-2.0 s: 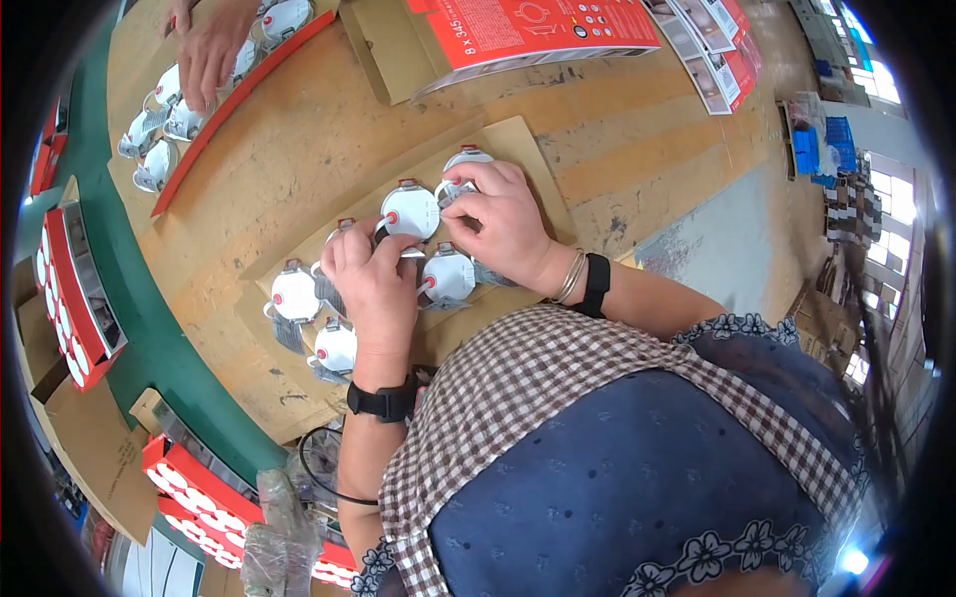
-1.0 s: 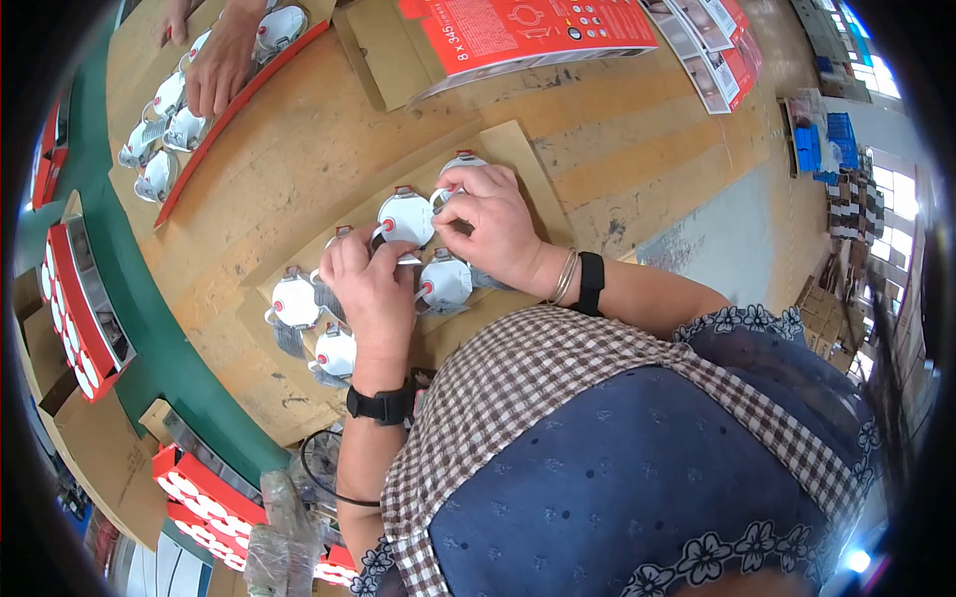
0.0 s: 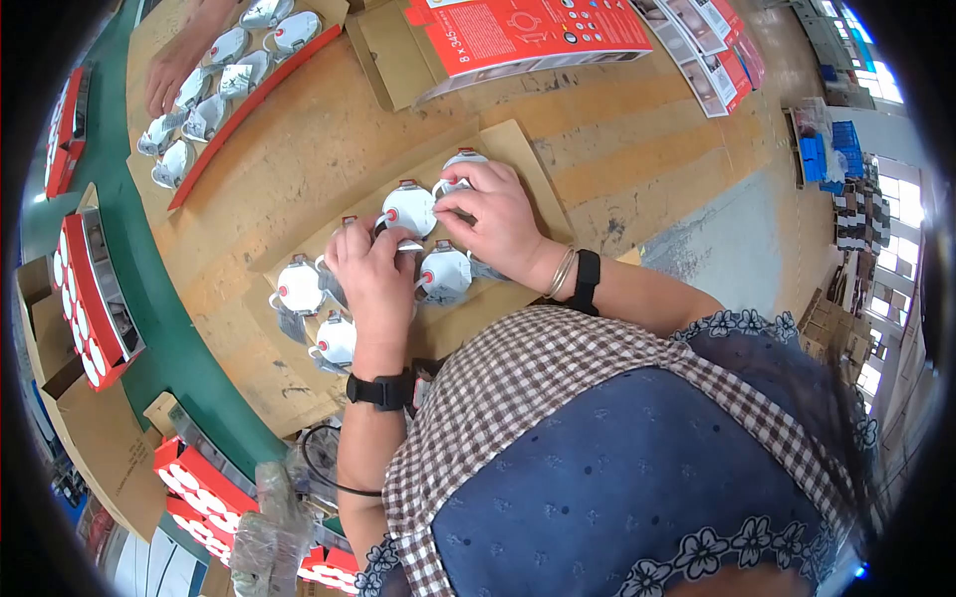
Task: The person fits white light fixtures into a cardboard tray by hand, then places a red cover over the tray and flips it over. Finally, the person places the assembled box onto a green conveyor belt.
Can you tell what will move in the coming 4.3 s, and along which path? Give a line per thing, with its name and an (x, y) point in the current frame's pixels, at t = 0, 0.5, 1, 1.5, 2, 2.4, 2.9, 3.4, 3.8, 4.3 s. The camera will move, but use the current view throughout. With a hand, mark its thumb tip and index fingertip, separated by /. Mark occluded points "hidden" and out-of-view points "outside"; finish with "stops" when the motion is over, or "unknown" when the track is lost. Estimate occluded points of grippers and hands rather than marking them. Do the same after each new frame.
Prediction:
right hand: (444, 216)/(445, 210) (447, 210)/(453, 208) (446, 215)/(446, 211) (445, 214)/(446, 211) (446, 213)/(447, 211) (449, 215)/(447, 202) (447, 225)/(442, 205) (448, 218)/(442, 205) (458, 202)/(450, 186) (502, 324)/(492, 304)

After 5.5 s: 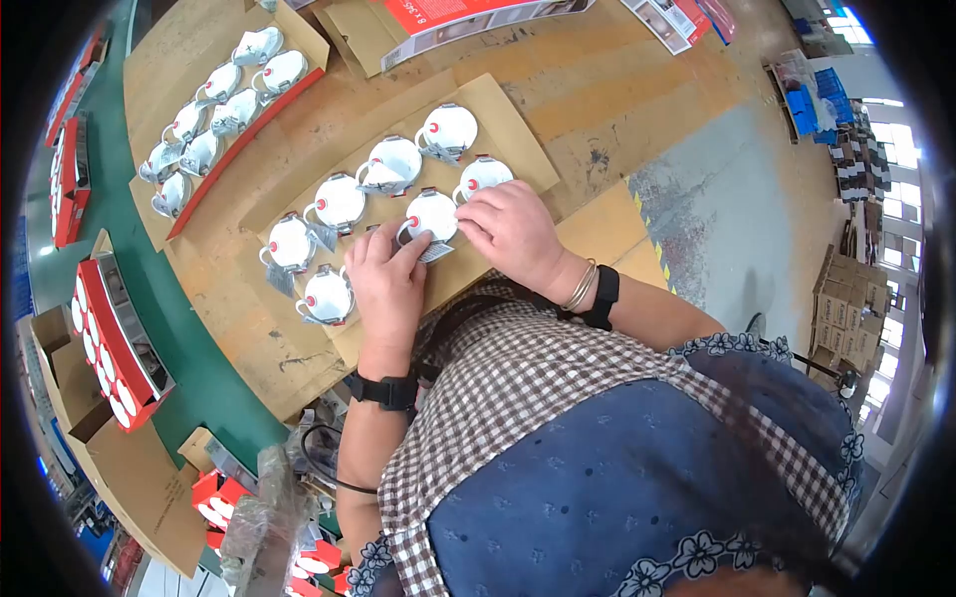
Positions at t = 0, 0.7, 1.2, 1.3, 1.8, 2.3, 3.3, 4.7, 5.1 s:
left hand: (415, 260)/(424, 238) (406, 249)/(419, 227) (413, 256)/(423, 235) (414, 255)/(422, 236) (408, 253)/(420, 233) (414, 248)/(429, 225) (411, 238)/(426, 212) (381, 302)/(362, 280) (373, 292)/(363, 279)
right hand: (464, 226)/(462, 218) (456, 209)/(459, 209) (459, 218)/(463, 217) (460, 217)/(463, 215) (452, 208)/(460, 209) (460, 209)/(464, 210) (457, 197)/(459, 190) (399, 275)/(393, 268) (389, 262)/(387, 257)

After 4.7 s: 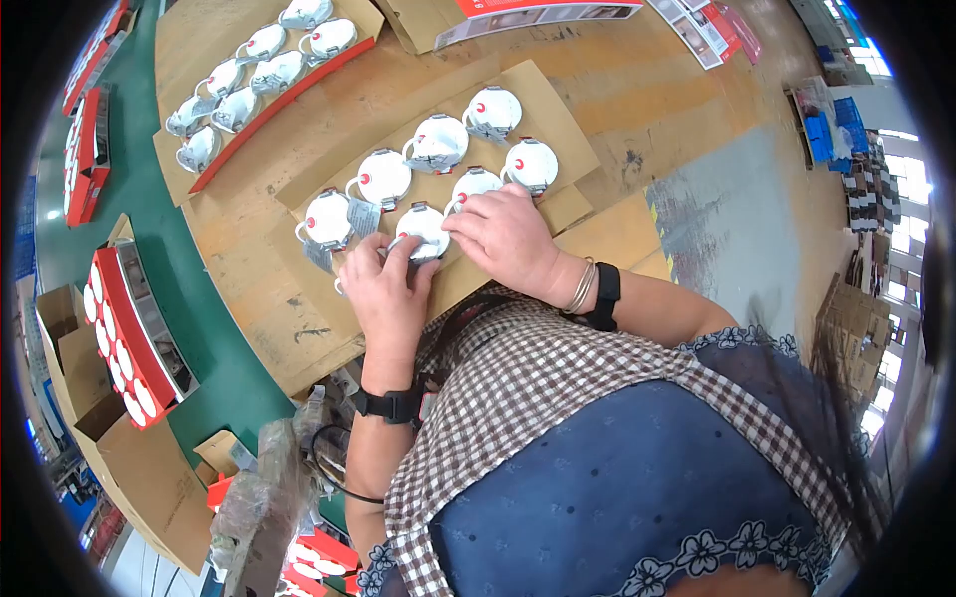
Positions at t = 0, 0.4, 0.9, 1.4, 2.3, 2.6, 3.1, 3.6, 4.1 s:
left hand: (430, 267)/(414, 239) (420, 256)/(413, 240) (405, 259)/(406, 245) (401, 253)/(402, 243) (408, 260)/(410, 250) (406, 259)/(407, 249) (404, 261)/(405, 251) (383, 283)/(366, 271) (345, 260)/(333, 239)
right hand: (457, 237)/(451, 229) (446, 223)/(444, 218) (432, 224)/(432, 219) (430, 221)/(428, 216) (436, 224)/(434, 219) (433, 226)/(432, 221) (433, 228)/(429, 221) (396, 201)/(392, 190) (381, 238)/(380, 229)

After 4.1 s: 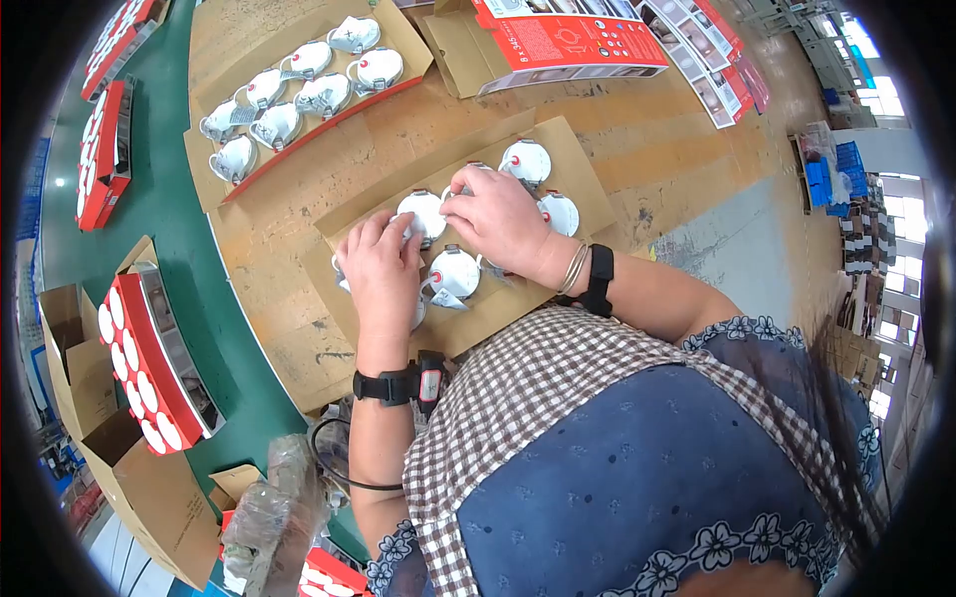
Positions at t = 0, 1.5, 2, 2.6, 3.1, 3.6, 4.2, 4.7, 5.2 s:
left hand: (413, 238)/(407, 217) (398, 253)/(394, 247) (392, 256)/(389, 250) (402, 252)/(400, 247) stops
right hand: (450, 223)/(449, 215) (435, 227)/(428, 219) (441, 248)/(429, 237) (429, 220)/(433, 217) (431, 225)/(433, 221) (424, 228)/(427, 223) (434, 226)/(436, 221) (428, 230)/(430, 225) (424, 232)/(424, 226)

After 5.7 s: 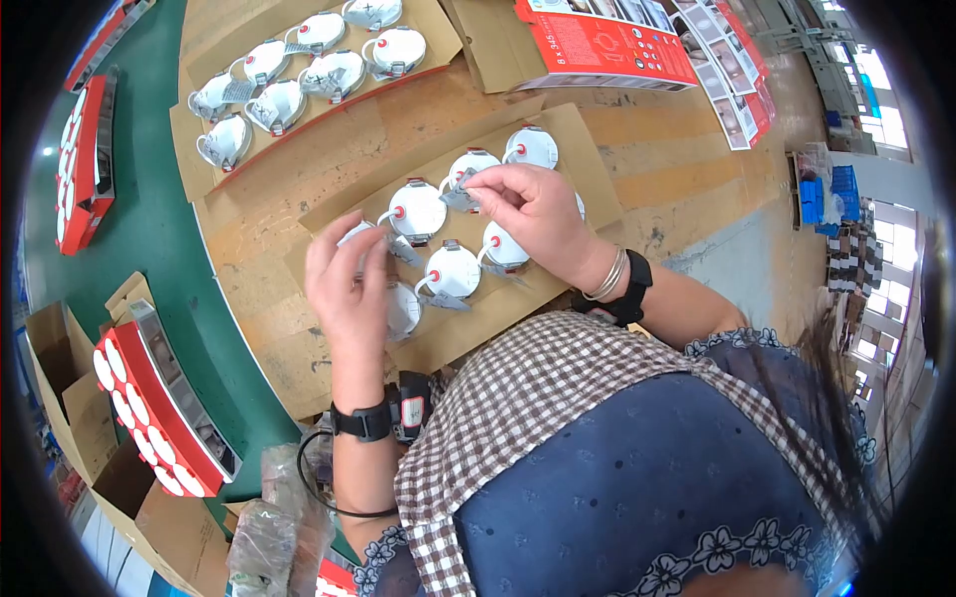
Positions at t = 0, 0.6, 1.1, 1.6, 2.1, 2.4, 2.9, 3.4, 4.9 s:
left hand: (380, 244)/(377, 230) (361, 231)/(343, 199) (374, 240)/(363, 222) (381, 250)/(375, 243) (380, 252)/(376, 245) (380, 253)/(375, 245) (378, 254)/(375, 246) (384, 255)/(381, 248) (420, 295)/(415, 278)
right hand: (474, 196)/(468, 187) (372, 213)/(374, 197) (391, 213)/(393, 207) (394, 218)/(396, 213) (393, 219)/(395, 215) (393, 219)/(395, 215) (396, 221)/(395, 215) (399, 224)/(400, 220) (443, 274)/(442, 264)

